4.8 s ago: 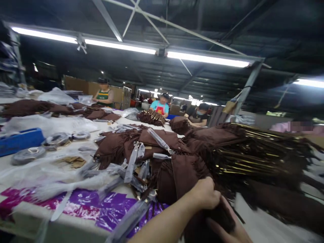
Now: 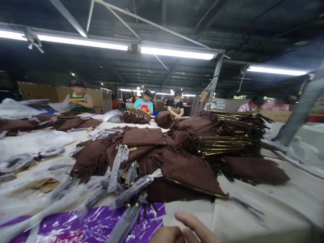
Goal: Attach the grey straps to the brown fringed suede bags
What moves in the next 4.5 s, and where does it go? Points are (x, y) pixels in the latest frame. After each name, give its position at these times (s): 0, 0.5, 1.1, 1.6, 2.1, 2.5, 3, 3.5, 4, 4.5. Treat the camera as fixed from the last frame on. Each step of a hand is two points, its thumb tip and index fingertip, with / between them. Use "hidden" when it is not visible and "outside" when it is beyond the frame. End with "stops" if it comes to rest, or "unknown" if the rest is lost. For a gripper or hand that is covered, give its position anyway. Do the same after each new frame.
brown fringed suede bag: (186, 174) (186, 174) (191, 172) (197, 190) (197, 191) (200, 195) (202, 196) (206, 197) stops
thin clear plastic sleeve: hidden (217, 239) (217, 239) outside (212, 241) outside outside hidden hidden hidden

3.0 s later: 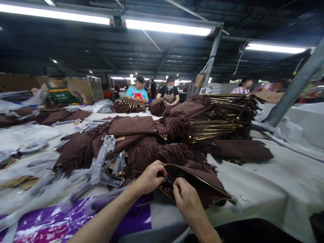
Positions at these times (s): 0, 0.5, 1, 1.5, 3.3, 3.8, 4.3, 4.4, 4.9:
brown fringed suede bag: (190, 179) (194, 180) (191, 180) (192, 179) (190, 172) (190, 172) (189, 179) (195, 181) (195, 184)
coiled grey strap with gold clasp: hidden hidden hidden hidden hidden (171, 139) (137, 155) (141, 167) (132, 169)
left hand: (163, 180)/(166, 179) (162, 180)/(166, 187) (159, 179)/(168, 180) (160, 176)/(169, 179) unknown
right hand: (176, 184)/(175, 191) (173, 183)/(167, 183) stops

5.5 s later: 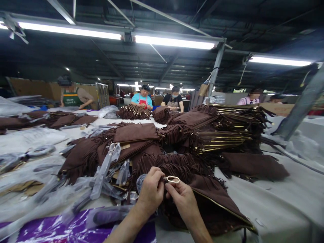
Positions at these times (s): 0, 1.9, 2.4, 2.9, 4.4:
brown fringed suede bag: (205, 199) (191, 175) (198, 186) (207, 199) (203, 200)
coiled grey strap with gold clasp: (143, 184) (144, 184) (146, 183) (147, 183) (159, 191)
left hand: (160, 182)/(167, 180) (169, 180)/(172, 188) (170, 178)/(172, 186) (174, 183)/(172, 187) (158, 185)/(161, 176)
right hand: (165, 183)/(166, 189) (175, 171)/(173, 170) unknown

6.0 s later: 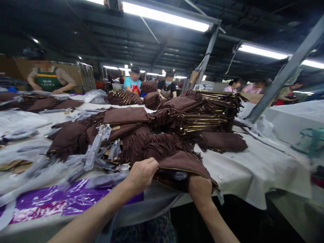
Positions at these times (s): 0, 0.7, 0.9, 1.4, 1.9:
coiled grey strap with gold clasp: (180, 176) (180, 179) (171, 184) hidden hidden
left hand: (154, 169)/(155, 174) (150, 174)/(151, 179) (149, 171)/(150, 178) (150, 174)/(151, 182) (145, 169)/(147, 174)
right hand: (189, 174)/(185, 168) (183, 168)/(179, 164) (178, 179)/(176, 170) (196, 181)/(189, 181) (216, 205)/(209, 202)

